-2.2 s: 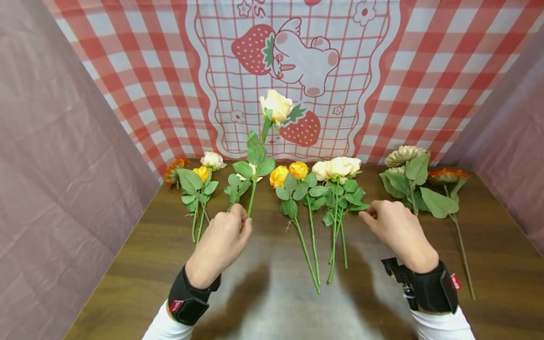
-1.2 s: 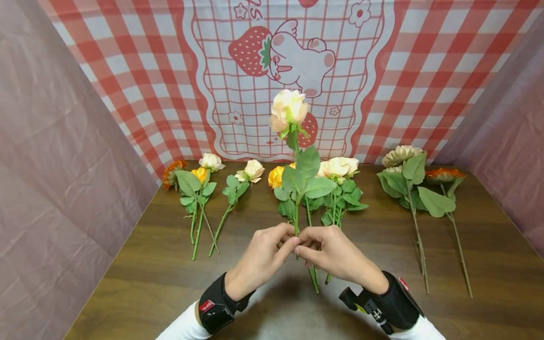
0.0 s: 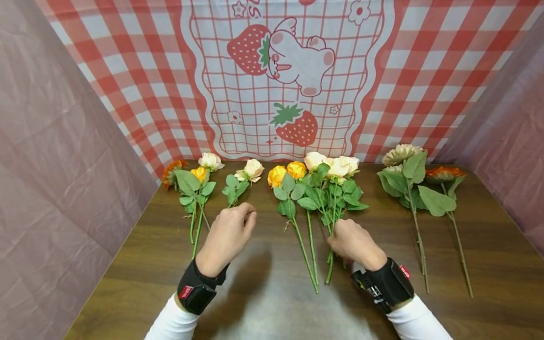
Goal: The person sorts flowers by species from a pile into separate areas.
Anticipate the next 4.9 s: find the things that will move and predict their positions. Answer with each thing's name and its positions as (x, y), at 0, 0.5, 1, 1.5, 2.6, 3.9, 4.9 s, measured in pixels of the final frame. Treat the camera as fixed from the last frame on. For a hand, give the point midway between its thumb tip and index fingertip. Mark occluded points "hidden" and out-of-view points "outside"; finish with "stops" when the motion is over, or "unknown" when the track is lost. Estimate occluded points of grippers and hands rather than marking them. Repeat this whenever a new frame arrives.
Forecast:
cream rose with bud: (233, 198) (233, 198) (232, 200) (240, 192) (255, 188) (288, 198) (314, 202)
left hand: (260, 213) (228, 223) (225, 220) (231, 214) (244, 218) (281, 232) (304, 251)
right hand: (340, 242) (333, 244) (329, 239) (324, 239) (322, 241) (309, 236) (306, 233)

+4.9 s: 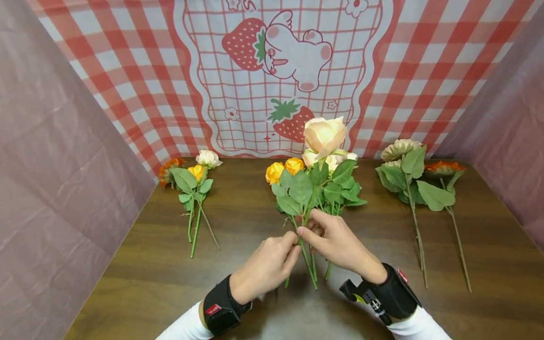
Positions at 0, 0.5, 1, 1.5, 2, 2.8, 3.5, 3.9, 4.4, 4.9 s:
cream rose with bud: (310, 200) (307, 202) (308, 204) (327, 196) (332, 203) stops
white rose: (201, 201) (201, 201) (201, 201) (201, 201) (201, 201) (201, 201) (201, 201) (202, 202) (211, 199) (226, 200)
left hand: (302, 249) (301, 251) (302, 249) (264, 219) (245, 207) (205, 221) (206, 225) (208, 226) (218, 224) (225, 231)
right hand: (303, 231) (301, 231) (305, 232) (325, 216) (336, 219) (338, 223) (336, 222) (337, 223) (344, 222) (341, 217)

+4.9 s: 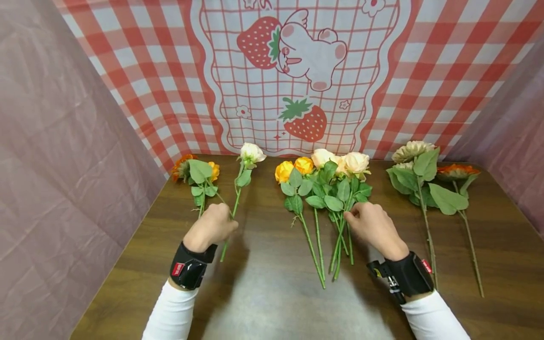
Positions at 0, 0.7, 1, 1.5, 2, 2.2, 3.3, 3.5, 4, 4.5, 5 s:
white rose: (238, 196) (249, 193) (248, 194) (250, 192) (251, 190) (250, 190) (259, 184) (268, 180) (323, 200) (344, 196) (348, 197)
left hand: (236, 228) (239, 231) (239, 232) (238, 231) (240, 229) (240, 229) (248, 226) (262, 225) (305, 247) (305, 236) (273, 212)
right hand: (351, 217) (350, 216) (350, 216) (350, 218) (347, 216) (346, 215) (343, 215) (335, 215) (318, 218) (339, 216) (346, 216)

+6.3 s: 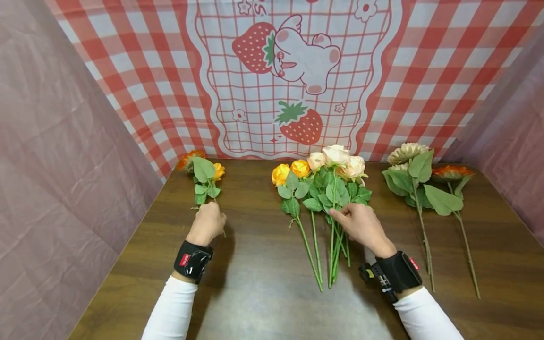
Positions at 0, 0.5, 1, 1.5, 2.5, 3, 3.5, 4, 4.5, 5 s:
orange sunflower: (204, 177) (210, 166) (255, 150) (338, 176) (486, 177) (473, 194) (465, 191) stops
yellow rose: (207, 194) (207, 194) (207, 194) (207, 194) (207, 194) (207, 194) (207, 194) (216, 195) (223, 196) (279, 182)
left hand: (225, 217) (228, 214) (259, 220) (313, 256) (309, 241) (304, 236) (229, 209) (202, 215) (213, 218) (259, 210)
right hand: (342, 219) (343, 216) (327, 215) (317, 221) (468, 204) (460, 223) (463, 216) (440, 193) (408, 193) (336, 214)

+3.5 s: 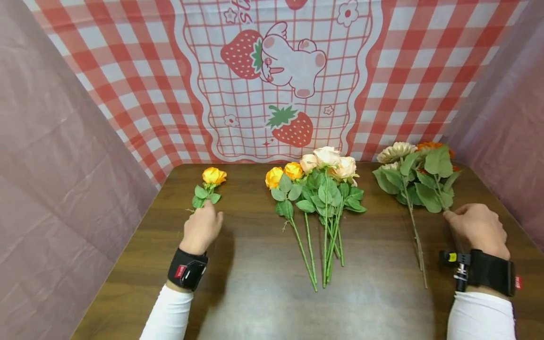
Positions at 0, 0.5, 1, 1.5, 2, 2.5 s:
yellow rose: (206, 198) (203, 200) (211, 199) (252, 185) (292, 202) hidden
left hand: (223, 212) (196, 220) (208, 222) (251, 213) (293, 235) unknown
right hand: (452, 213) (427, 190) (395, 191) (326, 214) (296, 228) unknown

